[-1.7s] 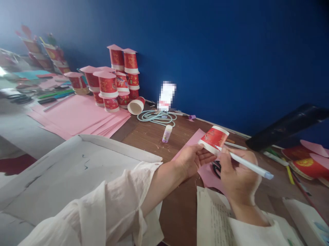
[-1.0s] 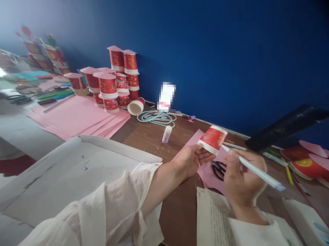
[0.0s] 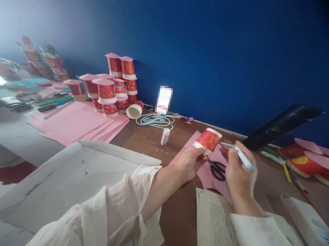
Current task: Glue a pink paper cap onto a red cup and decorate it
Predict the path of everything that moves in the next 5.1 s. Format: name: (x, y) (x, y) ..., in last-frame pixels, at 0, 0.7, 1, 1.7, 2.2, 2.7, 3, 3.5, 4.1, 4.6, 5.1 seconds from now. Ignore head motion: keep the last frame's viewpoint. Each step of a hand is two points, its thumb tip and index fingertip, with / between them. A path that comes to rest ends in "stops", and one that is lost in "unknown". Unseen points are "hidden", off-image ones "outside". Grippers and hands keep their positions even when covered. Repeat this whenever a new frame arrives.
white marker pen with pale blue end: (242, 156) (234, 165) (232, 164) (230, 162) (236, 163) (238, 164) (239, 164) (241, 164) stops
right hand: (232, 147)/(235, 141) (214, 152)/(214, 147) (213, 152)/(213, 148) (213, 152)/(212, 149) (215, 151)/(214, 149) (215, 152)/(215, 148) (217, 152)/(216, 149) (217, 152)/(216, 151) stops

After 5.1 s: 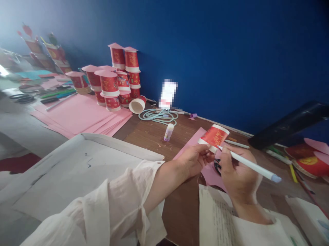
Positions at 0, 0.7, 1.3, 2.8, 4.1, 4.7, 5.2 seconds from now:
white marker pen with pale blue end: (249, 164) (253, 166) (249, 164) (245, 163) (241, 163) (258, 167) (257, 168)
right hand: (224, 149)/(221, 150) (227, 150)/(225, 148) (224, 150)/(223, 147) (223, 149)/(221, 149) (217, 151)/(217, 152) (237, 150)/(237, 145) (235, 150)/(234, 149)

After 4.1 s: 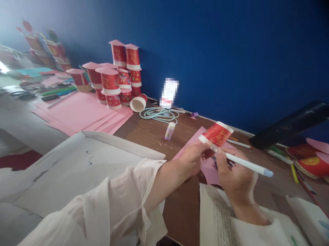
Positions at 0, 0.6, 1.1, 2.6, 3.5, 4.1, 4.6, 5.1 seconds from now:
white marker pen with pale blue end: (243, 162) (260, 167) (259, 168) (244, 161) (243, 160) (245, 160) (243, 159) (242, 158)
left hand: (217, 142)/(215, 140) (207, 142)/(213, 139) (213, 143)/(217, 141) (210, 143)/(215, 142) stops
right hand: (219, 150)/(218, 151) (239, 149)/(239, 144) (237, 150)/(236, 149) (224, 149)/(225, 151) (223, 149)/(224, 151) (224, 148)/(224, 148) stops

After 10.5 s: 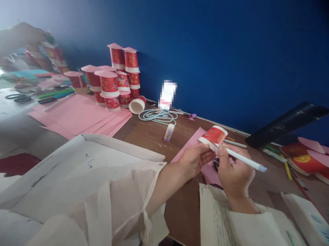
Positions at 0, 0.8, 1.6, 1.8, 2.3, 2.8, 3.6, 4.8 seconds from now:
white marker pen with pale blue end: (241, 158) (240, 156) (244, 155) (242, 155) (241, 155) (252, 158) (243, 157) (235, 155)
right hand: (221, 147)/(221, 146) (220, 147)/(220, 147) (223, 146)/(222, 146) (222, 147)/(221, 147) (221, 146)/(220, 146) (230, 147)/(229, 146) (222, 148)/(222, 147) (218, 147)/(218, 147)

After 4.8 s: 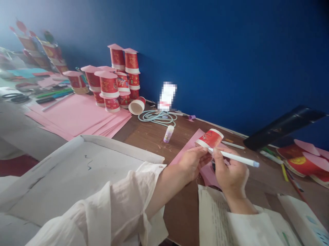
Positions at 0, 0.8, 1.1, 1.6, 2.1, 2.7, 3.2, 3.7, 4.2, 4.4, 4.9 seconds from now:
white marker pen with pale blue end: (234, 157) (238, 158) (238, 157) (239, 157) (241, 155) (245, 163) (243, 162) (245, 161) (241, 156) (239, 156) (237, 154)
right hand: (217, 149)/(217, 148) (219, 149)/(219, 148) (218, 149)/(219, 148) (219, 149)/(219, 148) (221, 148)/(220, 147) (227, 150)/(227, 147) (226, 149)/(226, 145) (229, 150)/(226, 146) (224, 148)/(222, 146) (222, 148)/(221, 145) (219, 149)/(217, 146)

